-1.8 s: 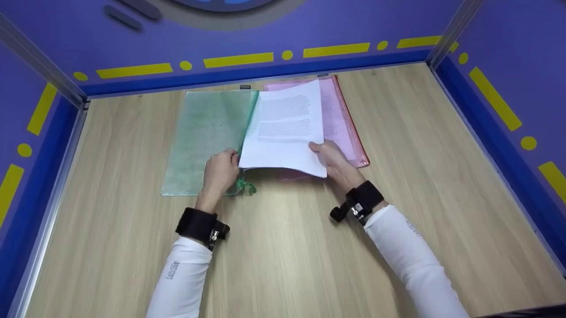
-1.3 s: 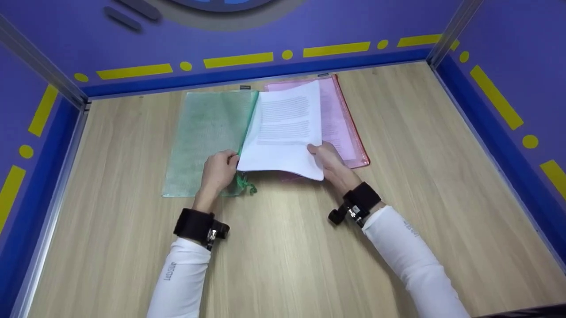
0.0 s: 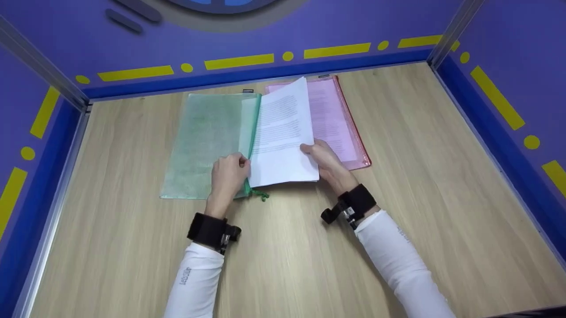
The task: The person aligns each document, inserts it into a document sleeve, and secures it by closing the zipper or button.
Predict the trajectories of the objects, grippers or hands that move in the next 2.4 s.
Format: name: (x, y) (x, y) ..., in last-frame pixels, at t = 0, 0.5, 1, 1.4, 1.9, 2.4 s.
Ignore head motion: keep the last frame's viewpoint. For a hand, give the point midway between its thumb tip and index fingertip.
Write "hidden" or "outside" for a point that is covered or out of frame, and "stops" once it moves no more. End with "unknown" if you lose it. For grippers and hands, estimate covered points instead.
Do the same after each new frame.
stack of white printed sheets: (276, 136) (267, 140) (266, 140) (263, 140) (246, 142) hidden
right hand: (300, 147) (292, 150) (301, 152) (299, 154) (284, 155) unknown

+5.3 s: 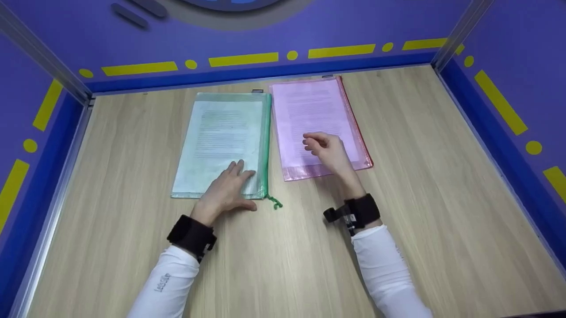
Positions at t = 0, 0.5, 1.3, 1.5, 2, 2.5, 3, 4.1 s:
stack of white printed sheets: (220, 144) (220, 144) (221, 143) (221, 143) (222, 140) (222, 140) (224, 140) (252, 139)
green zippered document sleeve: (224, 142) (224, 142) (225, 142) (225, 142) (226, 138) (226, 138) (227, 139) (254, 138)
left hand: (258, 193) (259, 194) (253, 189) (252, 183) (253, 170) stops
right hand: (308, 142) (308, 142) (297, 150) (290, 154) (264, 175) (262, 178) (270, 169) (301, 151)

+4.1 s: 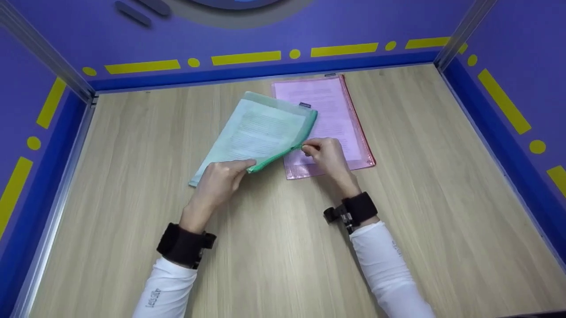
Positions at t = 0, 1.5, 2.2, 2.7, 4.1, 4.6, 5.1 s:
stack of white printed sheets: (255, 138) (259, 136) (258, 134) (263, 129) (278, 136) (275, 130) (265, 128)
green zippered document sleeve: (257, 136) (262, 134) (261, 132) (266, 127) (279, 134) (277, 128) (267, 124)
left hand: (255, 169) (206, 158) (207, 157) (233, 159) (284, 181) (236, 153) (227, 153)
right hand: (304, 150) (345, 140) (347, 132) (325, 136) (302, 154) (302, 151) (298, 150)

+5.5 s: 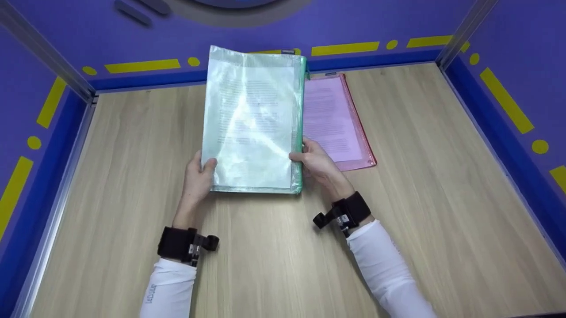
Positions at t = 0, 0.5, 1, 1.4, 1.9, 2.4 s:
stack of white printed sheets: (253, 126) (240, 135) (231, 142) (226, 144) (226, 145) hidden
green zippered document sleeve: (255, 122) (242, 132) (233, 140) (229, 142) (229, 142) hidden
left hand: (216, 155) (206, 162) (198, 166) (189, 166) (228, 177) unknown
right hand: (292, 150) (280, 157) (272, 156) (275, 156) (275, 185) unknown

